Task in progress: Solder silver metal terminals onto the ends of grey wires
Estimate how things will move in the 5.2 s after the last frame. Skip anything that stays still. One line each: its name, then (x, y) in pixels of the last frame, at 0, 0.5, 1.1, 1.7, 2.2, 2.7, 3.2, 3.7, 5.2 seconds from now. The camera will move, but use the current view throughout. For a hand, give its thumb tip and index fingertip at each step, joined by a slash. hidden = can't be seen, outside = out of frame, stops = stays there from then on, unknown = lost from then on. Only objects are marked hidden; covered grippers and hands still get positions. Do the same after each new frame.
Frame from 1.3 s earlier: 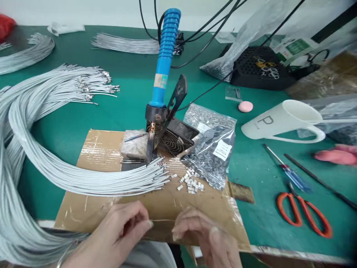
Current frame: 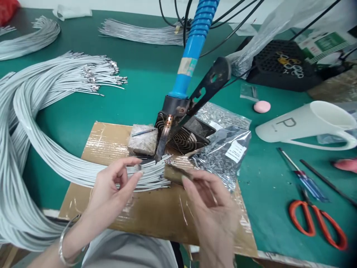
brown rectangular block: (177, 175) (157, 170) (155, 171) (211, 184) (269, 197) stops
thin solder wire: hidden (187, 189) (183, 192) (217, 213) (254, 235) (201, 235) (199, 239) (196, 244) (180, 222)
left hand: (139, 169)/(139, 163) (143, 169)/(153, 166) (145, 169)/(148, 166) (128, 192)/(135, 192) (150, 222)/(155, 222) (157, 209)/(148, 227) (157, 211)/(145, 226) (152, 205)/(142, 219) (151, 197)/(148, 211)
right hand: (184, 179)/(192, 176) (166, 176)/(166, 171) (166, 174)/(163, 171) unknown

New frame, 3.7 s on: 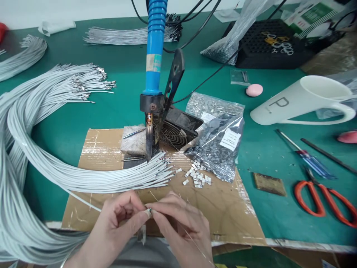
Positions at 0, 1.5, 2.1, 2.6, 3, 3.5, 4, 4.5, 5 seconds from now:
thin solder wire: (192, 240) (177, 220) (198, 214) (214, 209) (210, 226) (214, 206) (186, 214) (184, 212) (182, 217)
single grey wire: (89, 205) (92, 199) (90, 200) (84, 200) (85, 200) (85, 200) (87, 198) (87, 198) (92, 193)
silver metal terminal: hidden (178, 170) (178, 170) (178, 170) (178, 171) (187, 178) (150, 196) stops
left hand: (148, 206)/(141, 221) (147, 198)/(146, 212) (155, 201)/(145, 208) (145, 188)/(139, 198) (145, 188)/(138, 200) (145, 189)/(140, 198) (151, 194)/(143, 198) (148, 193)/(146, 202) (149, 189)/(145, 201)
right hand: (153, 210)/(143, 209) (155, 201)/(150, 213) (158, 194)/(160, 214) (186, 172)/(183, 176) (180, 173)/(180, 176) (190, 179)/(187, 182) (150, 194)/(150, 196) (149, 193)/(146, 193) (149, 193)/(147, 202)

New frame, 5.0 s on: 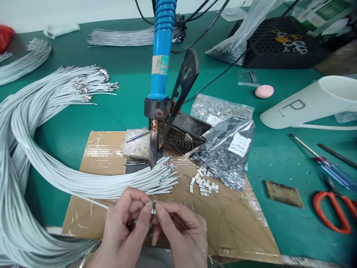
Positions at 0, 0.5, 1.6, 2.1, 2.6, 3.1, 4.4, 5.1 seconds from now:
thin solder wire: (189, 231) (194, 227) (193, 226) (195, 224) (195, 224) (193, 222) (195, 210) (198, 206)
single grey wire: (92, 202) (87, 204) (87, 204) (88, 204) (88, 203) (89, 201) (87, 192) (88, 189)
silver metal terminal: (153, 209) (160, 202) (157, 206) (155, 203) (154, 200) (154, 198) (154, 171) (153, 166)
left hand: (152, 198)/(148, 210) (156, 199)/(144, 203) (156, 202)/(144, 210) (153, 204)/(147, 210) (152, 202)/(146, 209) (152, 201)/(146, 206) (149, 175)/(145, 180) (151, 168)/(147, 174)
right hand: (153, 202)/(150, 212) (162, 199)/(159, 201) (158, 202)/(155, 205) (157, 198)/(156, 204) (157, 197)/(154, 202) (158, 195)/(154, 195) (167, 182)/(170, 196) (169, 177)/(174, 190)

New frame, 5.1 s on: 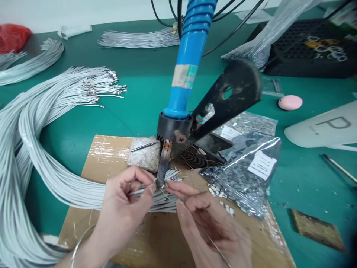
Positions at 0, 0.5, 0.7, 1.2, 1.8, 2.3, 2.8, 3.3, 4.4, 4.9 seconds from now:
thin solder wire: (215, 246) (213, 244) (213, 244) (210, 243) (209, 242) (207, 239) (206, 238) (205, 240) (201, 235) (201, 235)
right hand: (178, 199)/(184, 217) (174, 198)/(181, 216) (175, 198)/(183, 216) (171, 200)/(178, 215) (172, 199)/(178, 215) (171, 202)/(177, 215) (173, 200)/(179, 214) (172, 199)/(177, 214) (170, 200)/(175, 213) (170, 201)/(174, 211)

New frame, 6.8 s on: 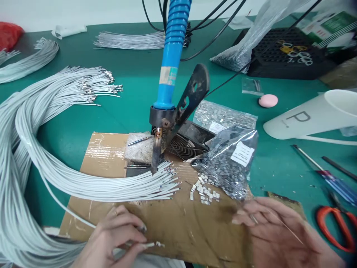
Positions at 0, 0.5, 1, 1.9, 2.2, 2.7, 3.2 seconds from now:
thin solder wire: (287, 227) outside (238, 256) (205, 251) (202, 248) (214, 254) (193, 253)
single grey wire: (83, 220) (74, 224) stops
single grey wire: hidden (119, 205) (90, 222) (88, 228) (91, 229) stops
silver metal terminal: (160, 244) (162, 226) (162, 226) hidden hidden hidden hidden
silver metal terminal: hidden (192, 197) (192, 197) (163, 213) (162, 220) (166, 225) (160, 211)
left hand: (138, 236)/(145, 244) (106, 211)/(110, 206) (165, 266)/outside (157, 207)/(150, 220) (158, 210)/(152, 228) (166, 216)/(154, 225) (164, 205)/(154, 213)
right hand: (291, 213)/(257, 200) (247, 205)/(214, 202) (202, 202)/(197, 202) (164, 212)/(158, 212) (161, 216)/(156, 213) (162, 218)/(161, 227) (162, 215)/(155, 215)

